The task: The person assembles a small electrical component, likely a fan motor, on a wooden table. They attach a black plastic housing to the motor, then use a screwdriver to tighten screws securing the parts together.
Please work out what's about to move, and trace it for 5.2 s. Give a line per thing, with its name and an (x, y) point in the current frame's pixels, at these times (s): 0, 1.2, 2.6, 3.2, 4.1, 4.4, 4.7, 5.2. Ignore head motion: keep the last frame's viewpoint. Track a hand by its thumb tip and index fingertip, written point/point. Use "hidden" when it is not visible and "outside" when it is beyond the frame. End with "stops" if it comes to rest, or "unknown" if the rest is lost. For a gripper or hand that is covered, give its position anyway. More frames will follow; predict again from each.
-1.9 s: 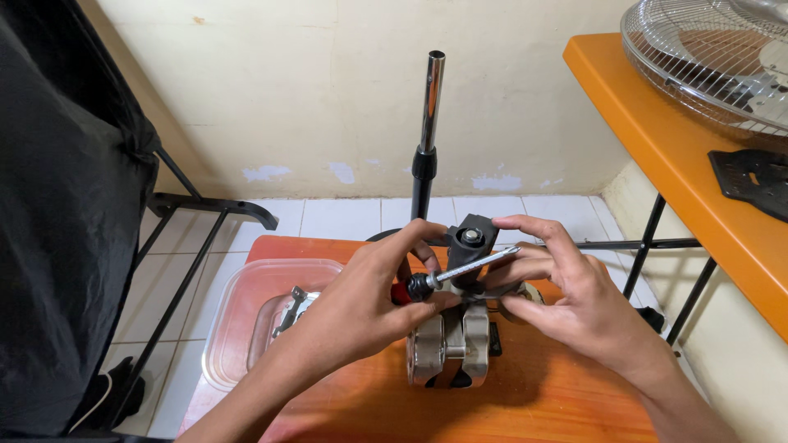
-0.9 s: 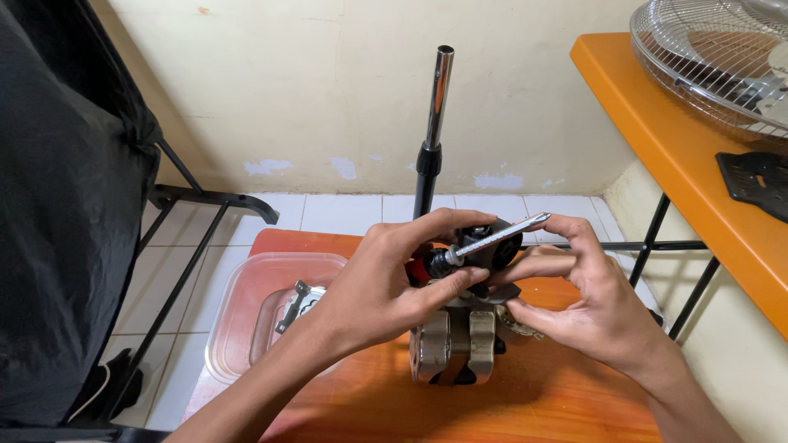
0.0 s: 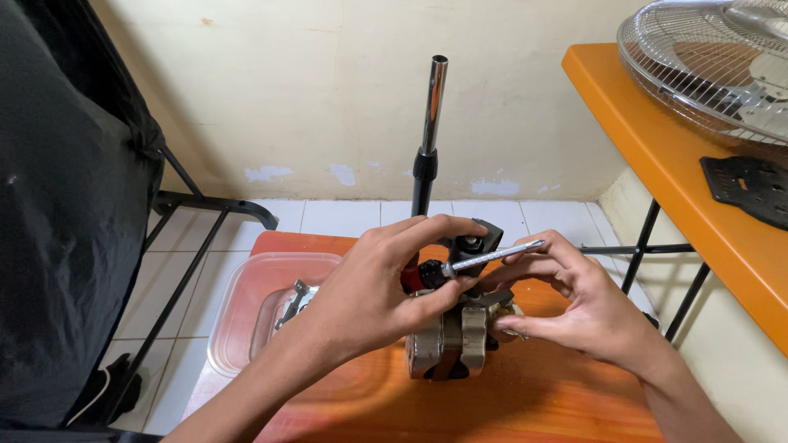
red and black screwdriver: (436, 273) (460, 286) (428, 244) (436, 247) (440, 246) (436, 270) (438, 278) (448, 254)
black plastic housing with metal bracket: (474, 249) (508, 330) (480, 261) (475, 248) (482, 253) (480, 261) (484, 259) (487, 242)
silver fan motor: (448, 338) (461, 350) (453, 339) (451, 346) (449, 350) (448, 340) (452, 344) (457, 337)
left hand: (466, 287)/(477, 232) (464, 338)/(460, 276) (454, 276)/(474, 231) (483, 284)/(459, 232) (474, 286)/(475, 239) (476, 307)/(478, 257) (482, 297)/(486, 250) (487, 276)/(478, 231)
right hand: (505, 322)/(504, 260) (494, 321)/(479, 293) (493, 301)/(482, 285) (490, 289)/(475, 280) (492, 284)/(478, 267) (495, 277)/(481, 251) (495, 278)/(480, 254) (496, 280)/(481, 263)

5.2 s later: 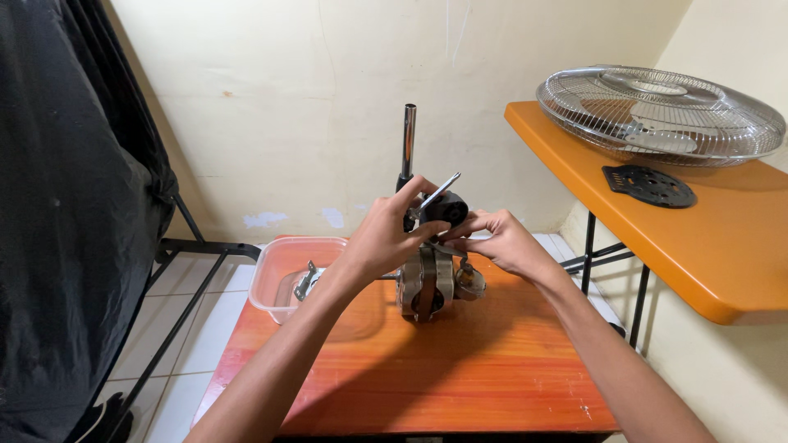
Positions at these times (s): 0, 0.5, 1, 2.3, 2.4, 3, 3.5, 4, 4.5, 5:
red and black screwdriver: (416, 213) (422, 191) (418, 204) (406, 223) (406, 222) (418, 216) (443, 200) (452, 197) (456, 182) (456, 184)
black plastic housing with metal bracket: (443, 212) (447, 194) (442, 204) (442, 211) (442, 209) (444, 210) (451, 212) (442, 213) stops
left hand: (443, 226)/(435, 196) (454, 200)/(436, 180) (451, 205)/(426, 191) (400, 234)/(407, 220) (404, 238)/(420, 213) (421, 224)/(410, 193) (439, 206)/(444, 176) (475, 195)/(459, 140) (471, 144)/(485, 104) (491, 131)/(473, 111)
right hand: (454, 247)/(443, 236) (463, 230)/(450, 224) (466, 255)/(455, 242) (450, 256)/(451, 244) (452, 256)/(450, 244) (459, 259)/(450, 248) (462, 257)/(449, 248) (466, 257)/(452, 245) (473, 230)/(463, 221) (469, 205)/(463, 197)

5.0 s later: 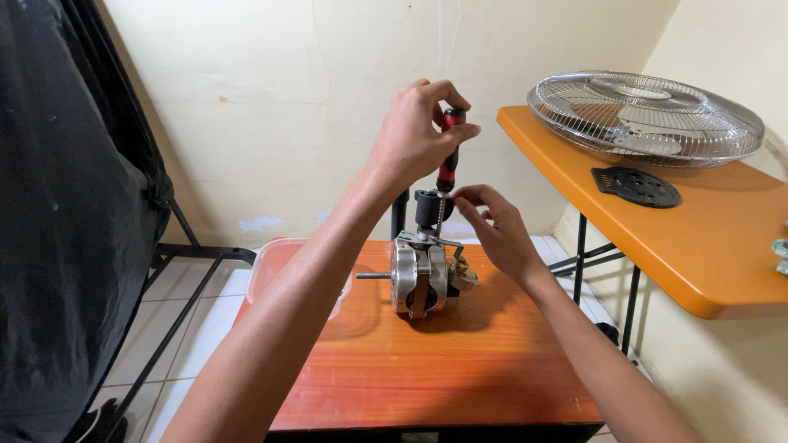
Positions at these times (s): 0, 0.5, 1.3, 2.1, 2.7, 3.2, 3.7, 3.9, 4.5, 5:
red and black screwdriver: (446, 180) (446, 175) (445, 176) (448, 173) (448, 175) (449, 175) (449, 175) (450, 175) (463, 205) (464, 208)
black plastic housing with metal bracket: (430, 208) (430, 208) (430, 208) (430, 208) (433, 206) (432, 205) (433, 207) (432, 204) (441, 231) (443, 229)
left hand: (478, 129)/(462, 110) (463, 118)/(472, 103) (459, 119)/(468, 89) (398, 144)/(402, 141) (412, 242)/(411, 233) (406, 236)/(411, 230) (406, 232)/(408, 222) (409, 242)/(409, 229) (415, 270)/(420, 245) (407, 264)/(419, 244)
right hand: (459, 201)/(453, 193) (467, 137)/(443, 144) (447, 153)/(432, 152) (458, 147)/(445, 143) (450, 155)/(449, 144) (434, 151)/(451, 95) (465, 131)/(451, 99) (469, 133)/(454, 100) (494, 167)/(482, 130) (491, 173)/(479, 137)

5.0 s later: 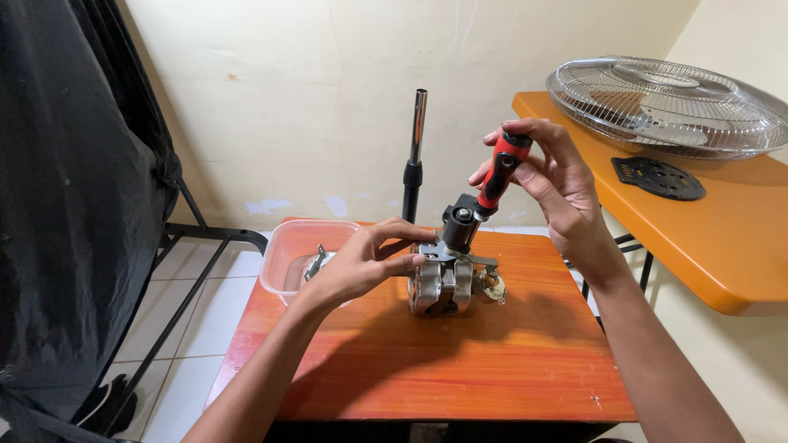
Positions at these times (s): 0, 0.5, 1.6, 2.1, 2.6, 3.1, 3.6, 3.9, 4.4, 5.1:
red and black screwdriver: (486, 203) (485, 201) (481, 200) (481, 199) (482, 192) (485, 195) (481, 198) (478, 195) (466, 211) (480, 204)
right hand: (516, 166)/(506, 129) (508, 168)/(503, 131) (480, 142)/(479, 141) (484, 116)/(499, 158) (504, 104)/(479, 139) (510, 99)/(512, 146) (515, 107)/(489, 151) (510, 107)/(483, 148) (475, 130)/(462, 172) (505, 115)/(496, 168)

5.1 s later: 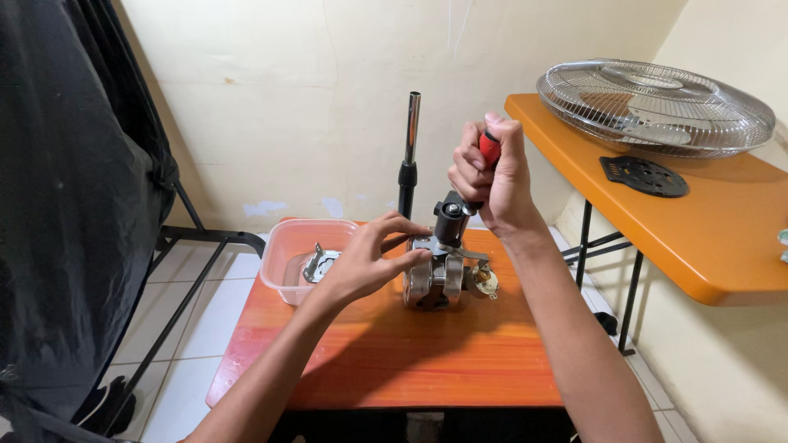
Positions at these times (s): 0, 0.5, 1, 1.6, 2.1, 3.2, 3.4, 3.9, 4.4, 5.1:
right hand: (497, 114)/(490, 165) (483, 125)/(465, 172) (511, 100)/(495, 159) (487, 107)/(479, 159) (508, 109)/(498, 148) (490, 118)/(477, 163) (506, 120)/(482, 161) (503, 111)/(487, 160) (505, 106)/(494, 159) (509, 102)/(497, 160)

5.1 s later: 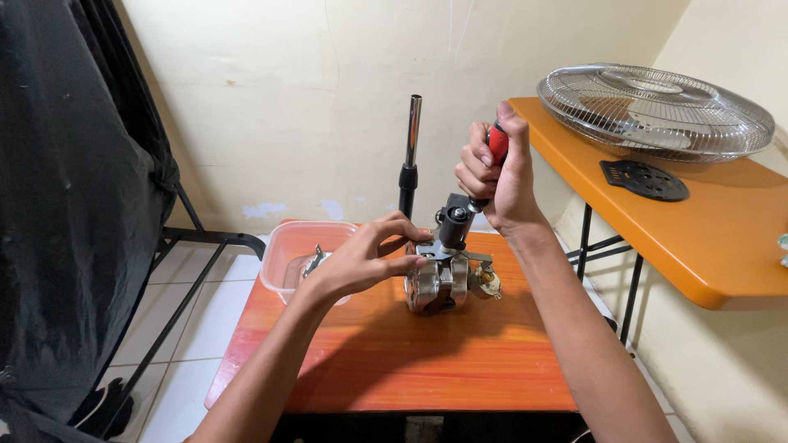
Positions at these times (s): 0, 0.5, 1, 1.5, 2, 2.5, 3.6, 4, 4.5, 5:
red and black screwdriver: (480, 198) (477, 198) (475, 199) (537, 192) (548, 217) (507, 244) (482, 274) (482, 269) (483, 264) (533, 237)
black plastic housing with metal bracket: (456, 221) (452, 221) (453, 222) (457, 220) (455, 218) (455, 220) (470, 234) (466, 229) (463, 225) (459, 221)
left hand: (423, 263)/(428, 245) (418, 261)/(430, 241) (419, 248)/(430, 237) (435, 285)/(421, 240) (435, 282)/(419, 239) (435, 284)/(419, 241) (432, 274)/(429, 253) (436, 279)/(433, 232) (423, 259)/(432, 229) (420, 255)/(431, 229)
right hand: (511, 104)/(498, 162) (506, 109)/(498, 165) (519, 138)/(479, 169) (586, 135)/(554, 156) (592, 161)/(562, 186) (502, 221)/(495, 239) (464, 292)/(457, 260) (462, 287)/(458, 245) (461, 277)/(458, 250) (577, 221)/(532, 245)

